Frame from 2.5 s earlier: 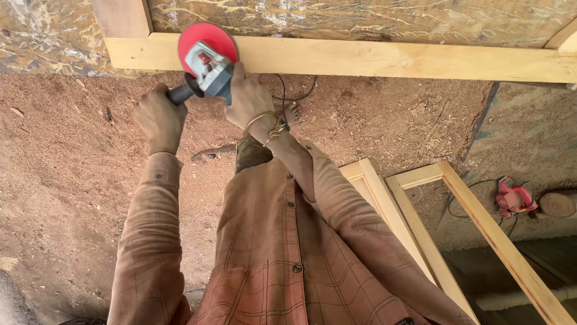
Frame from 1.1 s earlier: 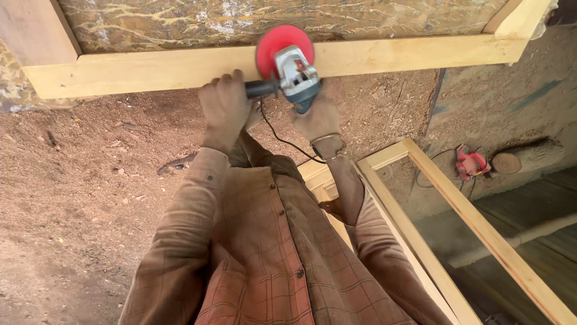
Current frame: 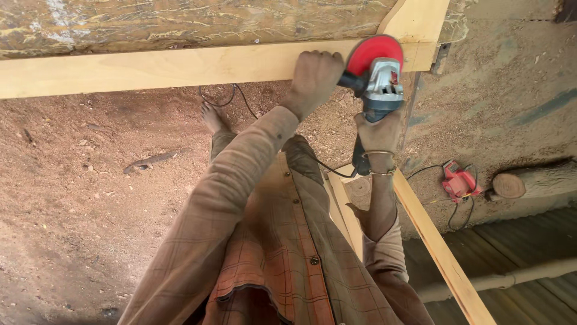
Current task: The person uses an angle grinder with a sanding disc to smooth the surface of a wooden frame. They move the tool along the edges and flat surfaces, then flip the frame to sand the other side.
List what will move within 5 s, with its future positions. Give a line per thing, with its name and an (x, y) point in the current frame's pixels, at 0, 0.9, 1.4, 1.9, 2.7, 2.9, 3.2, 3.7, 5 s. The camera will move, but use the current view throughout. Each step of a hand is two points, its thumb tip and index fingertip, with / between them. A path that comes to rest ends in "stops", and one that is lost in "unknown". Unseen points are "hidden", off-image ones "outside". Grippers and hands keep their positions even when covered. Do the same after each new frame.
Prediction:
angle grinder with red sanding disc: (380, 86) (187, 74) (303, 83) (405, 77) (241, 97) (314, 79) (435, 67) (401, 62) (434, 86)
left hand: (328, 68)/(328, 67) (153, 109)/(148, 107) (253, 103)/(247, 99) (354, 68)/(352, 68) (212, 130)/(206, 130) (272, 114)/(263, 108) (376, 81)/(373, 78) (350, 93)/(347, 86) (373, 103)/(373, 97)
right hand: (358, 112)/(385, 101) (207, 105)/(216, 70) (307, 118)/(329, 91) (385, 105)/(413, 94) (260, 131)/(271, 88) (321, 114)/(341, 79) (425, 103)/(458, 76) (406, 99)/(433, 69) (428, 116)/(452, 95)

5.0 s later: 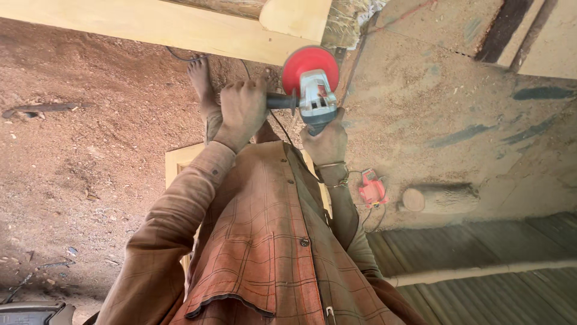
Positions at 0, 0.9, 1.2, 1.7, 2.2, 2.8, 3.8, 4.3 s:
angle grinder with red sanding disc: (316, 94) (283, 69) (276, 73) outside outside (303, 19) outside (286, 47)
left hand: (256, 97)/(255, 91) (236, 95)/(228, 90) (230, 91)/(224, 91) (279, 15)/(276, 6) outside (284, 81)/(277, 79) outside (269, 102)/(267, 102)
right hand: (304, 123)/(330, 108) (287, 107)/(312, 78) (284, 106)/(307, 74) (342, 35)/outside outside (340, 44)/outside outside (321, 71)/(318, 25)

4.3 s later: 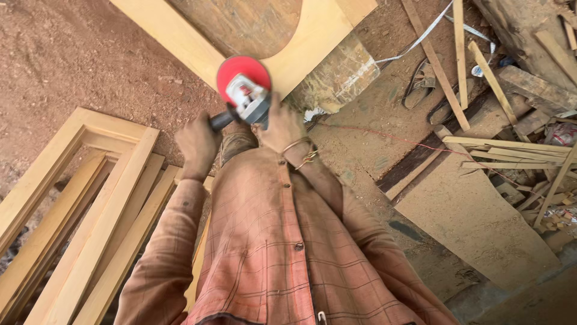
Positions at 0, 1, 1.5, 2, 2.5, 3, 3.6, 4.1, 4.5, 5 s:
angle grinder with red sanding disc: (247, 95) (394, 47) (368, 104) (336, 133) (306, 102) (310, 96) (344, 82) (360, 75) (355, 57) outside
wooden frame with curved end rail: (194, 50) (194, 50) (194, 50) (194, 50) (194, 50) outside outside outside stops
left hand: (211, 125)/(209, 123) (284, 83)/(266, 39) (270, 115)/(255, 72) (276, 113)/(273, 62) (160, 48)/outside (139, 21)/(159, 6) (164, 19)/(188, 19) outside (327, 10)/(331, 4) outside
right hand: (263, 127)/(277, 96) (370, 76)/(401, 60) (345, 129)/(365, 125) (300, 152)/(330, 154) (274, 112)/(305, 121) (279, 112)/(309, 118) (312, 89)/(339, 104) (330, 82)/(358, 98) (323, 67)/(355, 81) outside

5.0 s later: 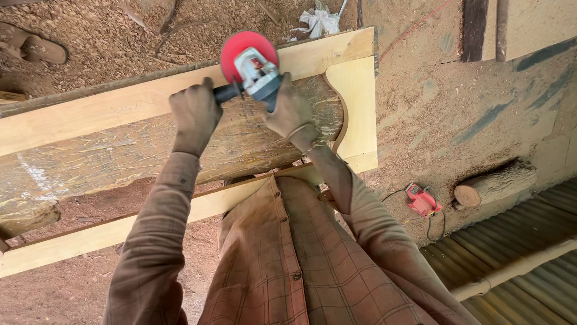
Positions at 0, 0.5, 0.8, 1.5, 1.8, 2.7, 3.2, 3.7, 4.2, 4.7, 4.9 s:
angle grinder with red sanding disc: (256, 72) (305, 91) (377, 70) (373, 79) (363, 60) (364, 79) (374, 89) (320, 109) (356, 101) (361, 94) (363, 95)
left hand: (212, 97)/(208, 92) (259, 100)/(254, 101) (333, 62)/(329, 63) (328, 80)/(323, 80) (318, 68)/(314, 59) (319, 77)/(315, 77) (330, 88)/(322, 88) (276, 121)/(275, 115) (309, 104)/(306, 105) (312, 103)/(311, 105) (315, 101)/(314, 101)
right hand: (265, 108)/(283, 80) (304, 126)/(329, 97) (364, 100)/(390, 87) (361, 111)/(389, 93) (356, 94)/(383, 76) (356, 112)/(384, 92) (365, 120)/(390, 102) (321, 140)/(347, 113) (352, 131)/(382, 105) (355, 129)/(378, 110) (356, 129)/(382, 107)

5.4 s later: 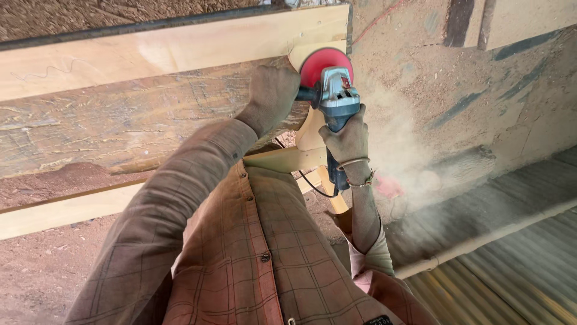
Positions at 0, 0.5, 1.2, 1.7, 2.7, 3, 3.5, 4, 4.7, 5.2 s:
angle grinder with red sanding disc: (336, 92) (349, 74) (261, 43) (155, 63) (234, 29) (69, 67) (51, 108) (325, 83) (302, 75) (316, 61)
left hand: (284, 85)/(282, 86) (299, 74)/(300, 74) (205, 69)/(203, 65) (112, 101)/(111, 96) (180, 52)/(173, 46) (40, 109)/(32, 105) (30, 149)/(30, 154) (271, 76)/(268, 77) (250, 83)/(245, 84) (259, 61)/(257, 62)
right hand: (323, 123)/(348, 102) (334, 109)/(361, 89) (266, 88)/(291, 52) (181, 105)/(190, 62) (241, 76)/(263, 43) (107, 109)/(104, 56) (102, 143)/(89, 105) (312, 120)/(340, 99) (298, 117)/(326, 93) (307, 104)/(335, 82)

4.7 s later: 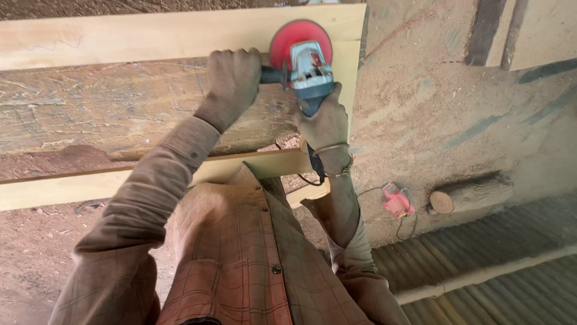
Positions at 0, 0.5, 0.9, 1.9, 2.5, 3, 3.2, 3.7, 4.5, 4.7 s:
angle grinder with red sanding disc: (308, 69) (324, 55) (354, 32) outside outside (129, 78) (193, 79) (82, 16) outside outside
left hand: (255, 74)/(250, 75) (266, 52)/(263, 52) (297, 24)/(295, 21) outside outside (82, 80)/(80, 84) (150, 70)/(152, 74) (41, 27)/(43, 28) outside outside
right hand: (301, 112)/(332, 89) (312, 99)/(342, 78) (334, 72)/(368, 50) outside outside (129, 120)/(157, 90) (185, 118)/(215, 95) (100, 70)/(121, 43) outside outside

